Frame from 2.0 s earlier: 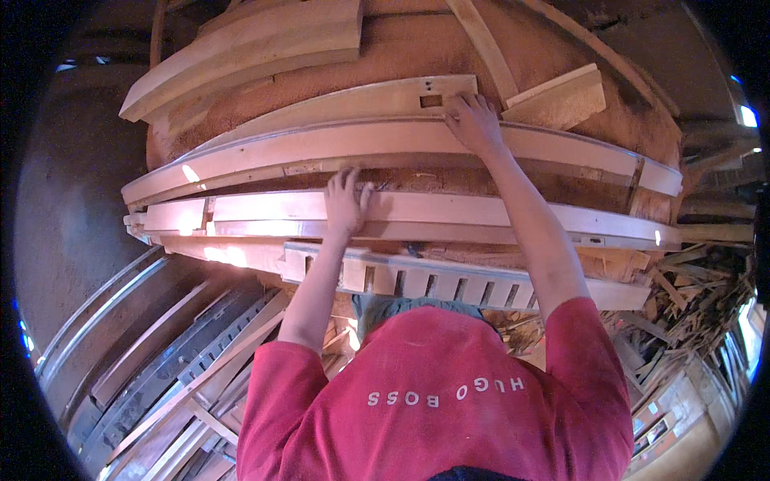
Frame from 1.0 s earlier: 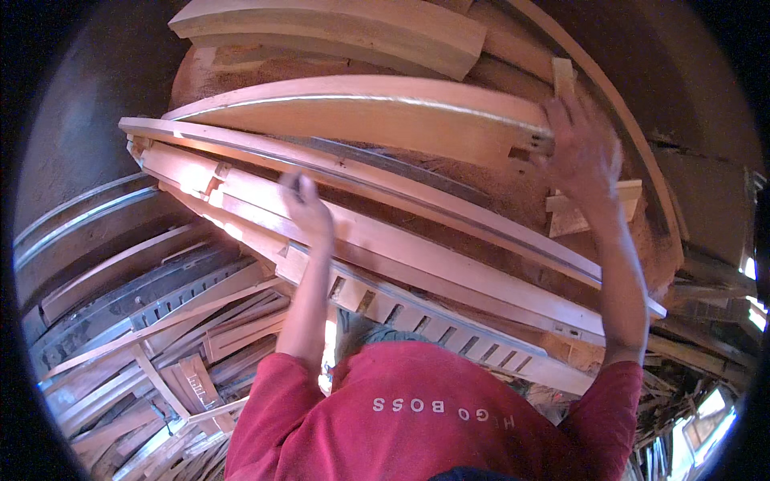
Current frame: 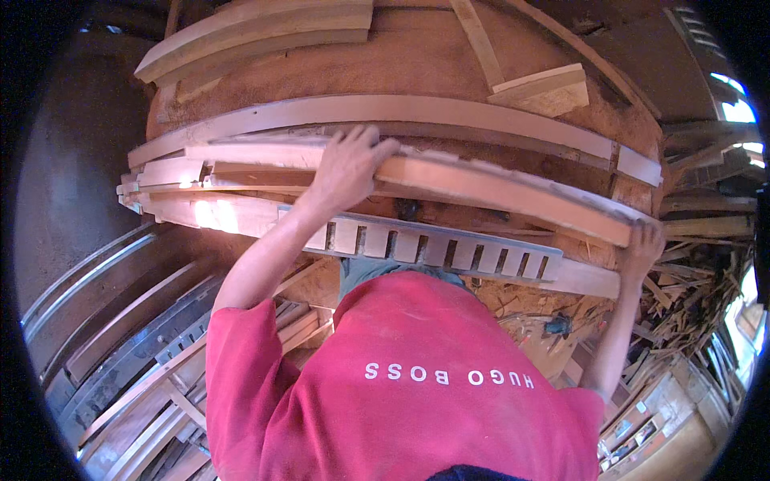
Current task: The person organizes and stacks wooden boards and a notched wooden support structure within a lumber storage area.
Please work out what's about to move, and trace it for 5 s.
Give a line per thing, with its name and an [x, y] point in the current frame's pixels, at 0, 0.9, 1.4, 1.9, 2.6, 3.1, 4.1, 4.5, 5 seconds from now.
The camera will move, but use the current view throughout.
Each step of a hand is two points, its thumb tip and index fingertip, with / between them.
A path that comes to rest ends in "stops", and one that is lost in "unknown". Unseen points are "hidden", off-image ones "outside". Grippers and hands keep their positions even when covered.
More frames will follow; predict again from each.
long pinkish notched board with end mortises: [423, 177] [415, 195] [413, 197] [409, 218] [404, 201] [404, 201] [404, 201] [404, 201] [393, 221]
left hand: [372, 167]/[393, 144] [324, 135]/[427, 100] [352, 175]/[429, 146] [414, 194]/[482, 186] [392, 292]/[462, 288] [362, 357]/[429, 353] [384, 324]/[400, 294] [370, 271]/[384, 239] [341, 227]/[390, 192]
right hand: [622, 238]/[635, 220] [548, 262]/[556, 253] [518, 296]/[530, 288] [492, 316]/[505, 311] [433, 359]/[448, 350] [355, 381]/[364, 380] [352, 353]/[357, 354] [421, 360]/[423, 358] [484, 341]/[475, 334]

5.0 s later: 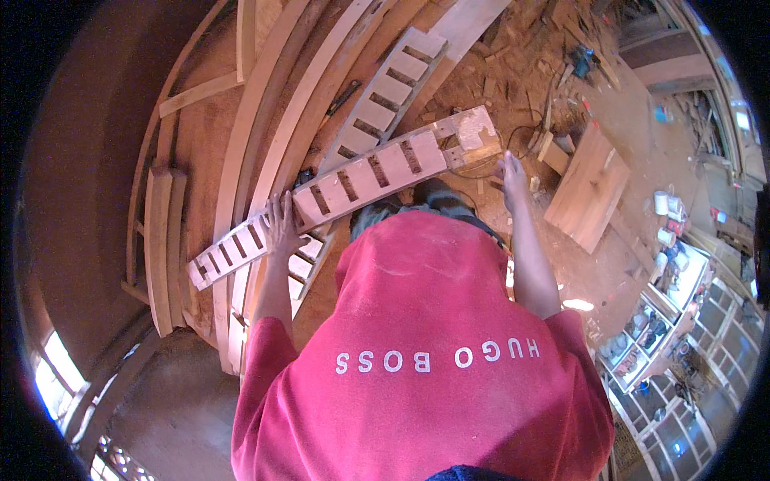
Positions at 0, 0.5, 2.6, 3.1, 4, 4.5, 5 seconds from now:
long pinkish notched board with end mortises: [343, 189] [354, 193] [390, 172] [387, 176] [378, 167] [364, 157] [377, 152]
left hand: [306, 242]/[285, 192] [311, 240]/[291, 193] [358, 229]/[342, 206] [350, 230]/[331, 209] [341, 211]/[318, 201] [319, 181]/[303, 192] [322, 185]/[320, 202]
right hand: [507, 152]/[501, 156] [494, 116]/[493, 124] [465, 33]/[488, 39] [463, 26]/[488, 32] [455, 8]/[461, 24] [435, 7]/[444, 19] outside/[456, 8]

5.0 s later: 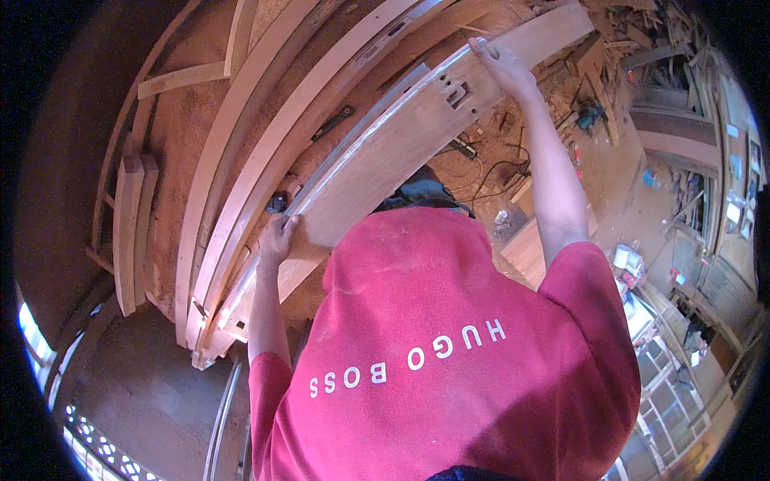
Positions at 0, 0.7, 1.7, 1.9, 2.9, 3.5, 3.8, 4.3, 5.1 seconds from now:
long pinkish notched board with end mortises: [355, 180] [353, 180] [375, 195] [382, 191] [370, 205] [359, 220] [350, 227] [335, 235] [349, 222]
greyish comb-like notched board: [355, 130] [355, 130] [355, 130] [355, 130] [355, 130] [355, 130] [355, 130] [311, 196] [319, 168]
left hand: [295, 216]/[291, 226] [293, 220]/[286, 229] [364, 240]/[333, 239] [371, 235]/[341, 237] [337, 238]/[310, 256] [323, 245]/[324, 247] [330, 242]/[328, 246] [324, 247]/[322, 253] [337, 246]/[335, 244]
right hand: [471, 43]/[485, 54] [489, 52]/[491, 60] [497, 73]/[497, 76] [502, 67]/[501, 69] [519, 60]/[515, 61] [358, 117]/[352, 98] [332, 178]/[333, 146] [337, 181]/[340, 145] [357, 138]/[355, 108]

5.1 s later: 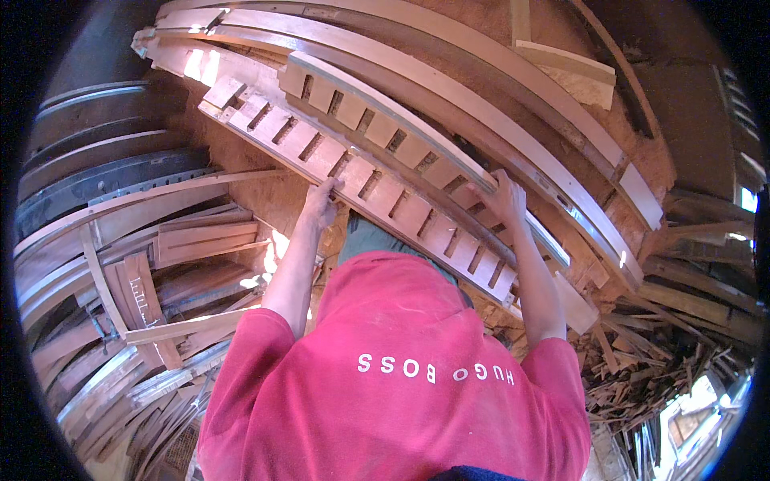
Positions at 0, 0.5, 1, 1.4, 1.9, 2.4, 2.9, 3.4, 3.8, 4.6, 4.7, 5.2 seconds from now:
long pinkish notched board with end mortises: [369, 188] [366, 187] [369, 177] [387, 166] [380, 156] stops
greyish comb-like notched board: [421, 144] [419, 143] [414, 136] [421, 125] [436, 133] stops
thin flat wooden slat: hidden hidden hidden hidden hidden hidden hidden hidden hidden [182, 246] [177, 245] [157, 281]
thin flat wooden slat: hidden hidden hidden hidden hidden hidden hidden hidden hidden [155, 237] [150, 237] [131, 293]
left hand: [339, 181]/[337, 175] [317, 160]/[342, 159] [322, 154]/[348, 146] [336, 147]/[355, 163] [306, 203]/[310, 204] [236, 246]/[245, 249] [245, 242]/[256, 245] [189, 243]/[191, 247] [176, 246]/[162, 245] [191, 246]/[185, 244] [188, 249]/[183, 243] [149, 294]/[138, 292]
right hand: [470, 188]/[493, 178] [475, 188]/[492, 172] [474, 207]/[490, 184] [443, 209]/[450, 184] [414, 220]/[417, 181] [396, 206]/[410, 175] [350, 174]/[352, 145] [337, 179]/[337, 151] [310, 207]/[305, 177] [275, 242]/[283, 225] [280, 246]/[290, 230] [233, 253]/[232, 226]

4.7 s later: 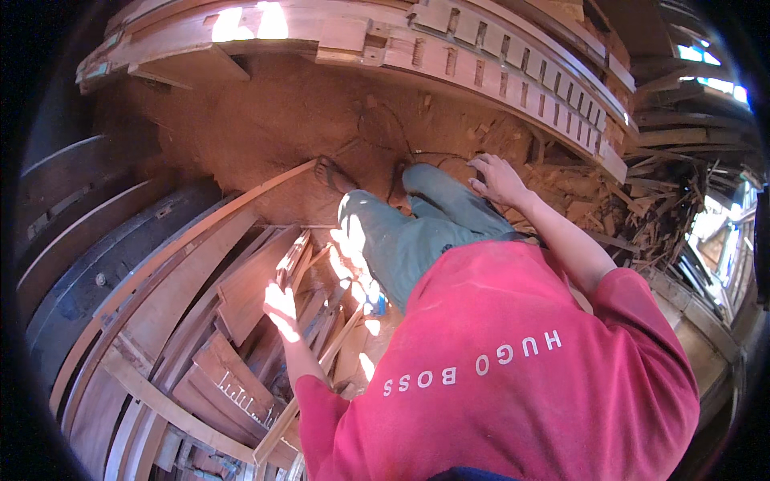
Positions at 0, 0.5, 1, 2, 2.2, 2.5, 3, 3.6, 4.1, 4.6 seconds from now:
thin flat wooden slat: [267, 289] [499, 316] [637, 306] [512, 126] [514, 128] [542, 155] [550, 218] [586, 212] [577, 215] [598, 206]
thin flat wooden slat: [256, 283] [516, 311] [626, 257] [227, 308] [153, 226] [240, 3] [250, 3] outside stops
left hand: [289, 283]/[276, 282] [388, 334]/[374, 345] [626, 395]/[706, 330] outside/[220, 464] [181, 434]/[164, 410] [168, 127]/[163, 121] [200, 104]/[191, 118] [586, 130]/[594, 118] [578, 134]/[586, 128] [580, 136]/[591, 126]
right hand: [473, 183]/[471, 164] [435, 212]/[420, 181] [508, 192]/[509, 167] [496, 154]/[487, 163] [498, 158]/[489, 170] [519, 191]/[505, 200] [520, 239]/[504, 246] [555, 226]/[542, 235] [542, 236]/[533, 241] [569, 217]/[559, 221]

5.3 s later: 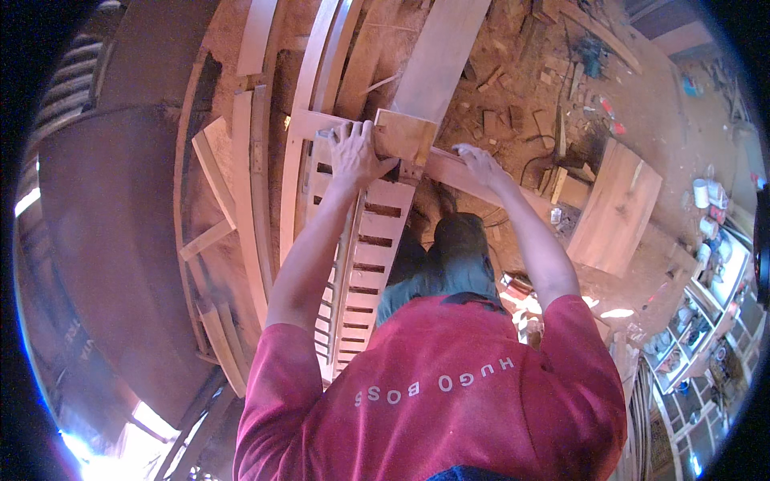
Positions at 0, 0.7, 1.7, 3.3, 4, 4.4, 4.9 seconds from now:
long pinkish notched board with end mortises: [369, 255] [369, 274] [351, 340] stops
greyish comb-like notched board: [336, 257] [318, 239] [317, 328] stops
thin flat wooden slat: [439, 166] [396, 166] [314, 422] stops
thin flat wooden slat: [275, 387] [275, 387] [275, 387] [299, 353] [432, 382] [447, 378] [442, 381]
left hand: [392, 161]/[370, 127] [395, 162]/[375, 129] [361, 381]/[361, 389] [313, 385]/[310, 375] [330, 354]/[327, 342] [327, 347]/[326, 336] [320, 347]/[325, 339]
right hand: [459, 151]/[456, 147] [458, 164]/[464, 164] [332, 279]/[318, 271] [334, 388]/[335, 367] [457, 393]/[468, 389] [458, 399]/[467, 400] [462, 401]/[474, 392]

